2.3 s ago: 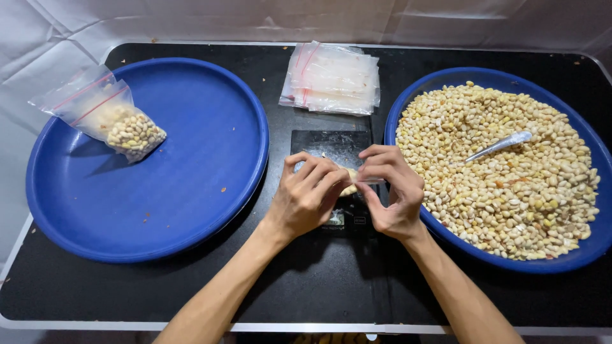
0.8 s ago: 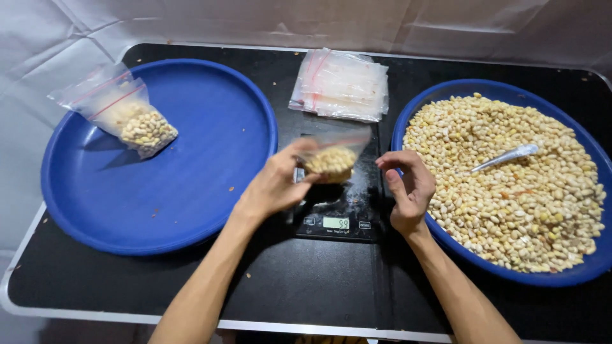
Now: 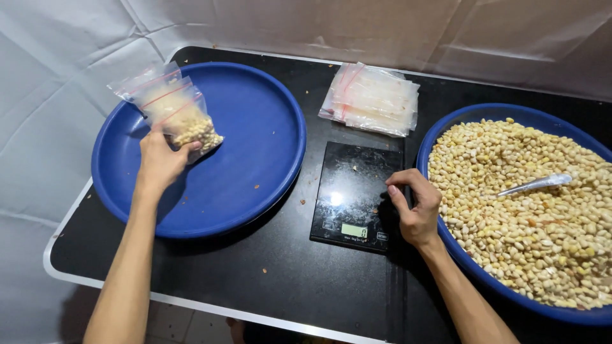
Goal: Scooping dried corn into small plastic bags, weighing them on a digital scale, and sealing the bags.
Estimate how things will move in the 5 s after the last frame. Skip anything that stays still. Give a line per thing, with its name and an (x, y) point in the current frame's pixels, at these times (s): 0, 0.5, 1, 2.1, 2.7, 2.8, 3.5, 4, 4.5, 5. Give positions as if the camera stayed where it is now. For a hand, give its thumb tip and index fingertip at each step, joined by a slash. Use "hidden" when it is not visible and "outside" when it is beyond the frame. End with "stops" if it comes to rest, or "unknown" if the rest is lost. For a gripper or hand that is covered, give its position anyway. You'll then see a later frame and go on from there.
clear zip bag: hidden hidden hidden (378, 92) (382, 89) (383, 88) (429, 135) (416, 157) (392, 157) (386, 164)
left hand: (201, 146)/(173, 128) (199, 145)/(168, 133) (312, 129)/(307, 116) (347, 90)/(342, 73) (347, 98)/(346, 79) (347, 96)/(348, 80) (393, 130)/(384, 128) (390, 184)/(381, 193) (391, 195)/(382, 184) (371, 184)/(361, 190)
right hand: (390, 183)/(386, 185) (388, 182)/(386, 186) (389, 184)/(388, 186) (386, 188)/(385, 189) (387, 188)/(385, 189) (387, 188)/(385, 188) (407, 174)/(408, 172) (401, 178)/(415, 179) (392, 186)/(388, 190) (407, 183)/(403, 188)

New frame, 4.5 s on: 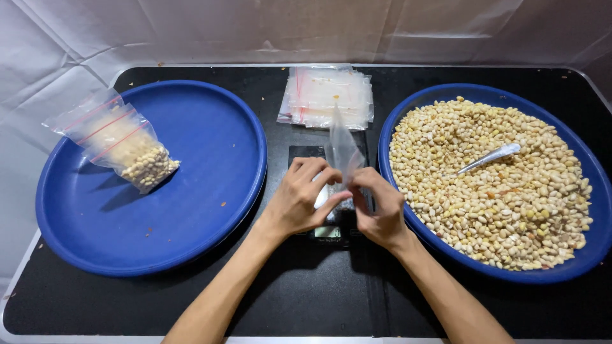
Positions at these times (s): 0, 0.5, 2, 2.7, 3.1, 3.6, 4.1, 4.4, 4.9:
clear zip bag: (343, 155) (339, 162) (296, 163) (297, 163) (299, 164) (324, 174) (357, 175) (385, 164) (413, 164)
metal spoon: (490, 158) (490, 158) (490, 158) (490, 158) (490, 158) (490, 158) (490, 168) (493, 166) (511, 144)
left hand: (349, 193)/(339, 183) (328, 185)/(320, 193) (313, 186)/(296, 119) (309, 187)/(300, 123) (311, 188)/(303, 125) (335, 204)/(333, 141) (367, 204)/(369, 147) (397, 194)/(397, 134) (425, 191)/(423, 139)
right hand: (349, 183)/(345, 188) (364, 178)/(360, 184) (325, 171)/(324, 166) (322, 169)/(323, 168) (326, 171)/(325, 173) (463, 158)/(450, 155) (504, 162)/(499, 156) (504, 162)/(508, 163) (545, 126)/(559, 127)

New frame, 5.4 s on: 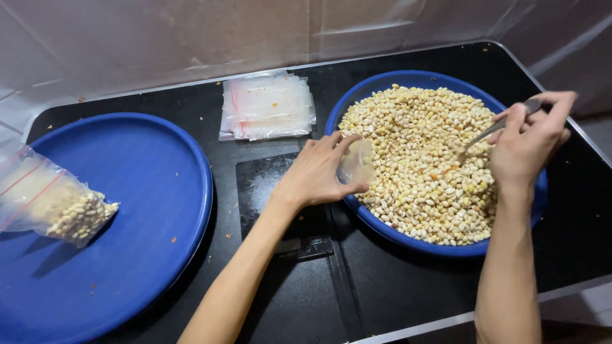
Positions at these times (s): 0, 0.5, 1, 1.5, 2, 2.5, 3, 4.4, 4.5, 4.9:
clear zip bag: (356, 164) (367, 162) (378, 163) (378, 162) (364, 145) (363, 148) (365, 151) stops
metal spoon: (490, 132) (489, 137) (445, 133) (415, 129) (478, 111) (462, 136) (466, 130) (458, 144) (463, 142) (469, 133)
left hand: (371, 189)/(362, 137) (383, 191)/(372, 133) (396, 191)/(381, 135) (393, 187)/(379, 131) (384, 166)/(364, 129) (381, 168)/(365, 128) (383, 172)/(362, 132) (382, 169)/(362, 134) (382, 169)/(362, 134) (382, 172)/(363, 141)
right hand: (526, 103)/(533, 103) (530, 124)/(553, 119) (478, 110)/(503, 105) (447, 108)/(464, 112) (538, 89)/(552, 93) (490, 127)/(509, 114) (501, 123)/(532, 113) (485, 139)/(506, 114) (493, 137)/(517, 115) (506, 131)/(541, 115)

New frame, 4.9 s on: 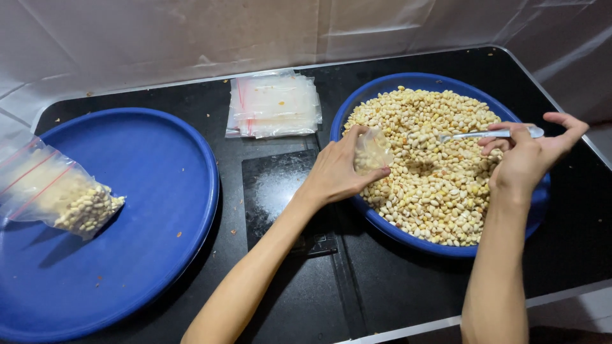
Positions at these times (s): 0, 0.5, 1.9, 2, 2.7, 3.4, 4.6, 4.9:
metal spoon: (475, 135) (424, 134) (465, 134) (463, 132) (463, 131) (452, 145) (453, 140) (431, 151)
right hand: (511, 134)/(546, 118) (459, 115)/(492, 106) (500, 135)/(536, 117) (502, 130)/(538, 114) (523, 122)/(550, 118) (490, 135)/(514, 118) (495, 127)/(515, 100) (458, 137)/(476, 117)

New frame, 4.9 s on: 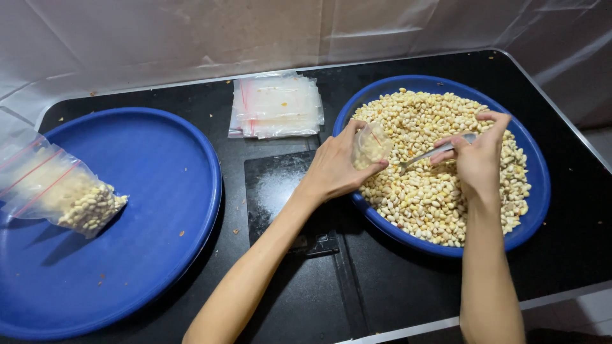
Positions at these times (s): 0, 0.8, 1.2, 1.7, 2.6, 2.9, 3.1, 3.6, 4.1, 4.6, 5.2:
clear zip bag: (371, 146) (369, 149) (370, 145) (369, 145) (369, 147) (369, 143) (369, 142) (367, 140) (367, 144) (366, 140) (362, 134)
metal spoon: (432, 153) (447, 133) (464, 129) (440, 146) (424, 136) (458, 134) (434, 148) (441, 146) (451, 130) (455, 131) (428, 151)
left hand: (387, 164)/(366, 136) (386, 166)/(367, 137) (386, 163)/(366, 134) (386, 162)/(366, 134) (387, 163)/(368, 131) (386, 160)/(365, 132) (385, 159)/(364, 132) (384, 155)/(364, 128) (387, 159)/(367, 131) (384, 155)/(364, 130) (382, 147)/(360, 125)
right hand: (459, 139)/(477, 120) (491, 126)/(528, 112) (526, 123)/(553, 124) (477, 139)/(499, 117) (472, 121)/(508, 118) (515, 141)/(541, 139) (474, 129)/(492, 104) (475, 138)/(501, 120) (499, 128)/(540, 112) (510, 127)/(539, 119) (459, 138)/(479, 119)

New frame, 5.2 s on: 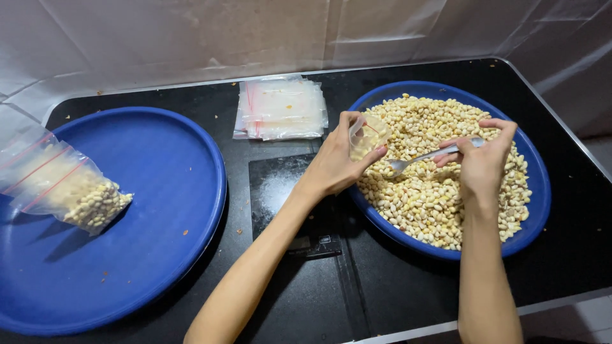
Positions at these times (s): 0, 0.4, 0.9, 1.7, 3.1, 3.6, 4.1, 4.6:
clear zip bag: (367, 137) (367, 136) (370, 140) (370, 149) (371, 144) (369, 146) (371, 147) (367, 138)
metal spoon: (430, 155) (436, 146) (438, 152) (441, 135) (456, 142) (452, 136) (424, 137) (436, 149)
left hand: (386, 149)/(365, 128) (385, 149)/(363, 128) (387, 154)/(365, 131) (385, 164)/(366, 131) (382, 159)/(365, 133) (379, 159)/(366, 133) (381, 162)/(366, 130) (381, 151)/(363, 126)
right hand: (461, 142)/(481, 125) (473, 137)/(488, 118) (471, 146)/(490, 130) (483, 125)/(522, 114) (492, 142)/(526, 126) (492, 128)/(534, 117) (465, 127)/(501, 124) (469, 132)/(474, 114)

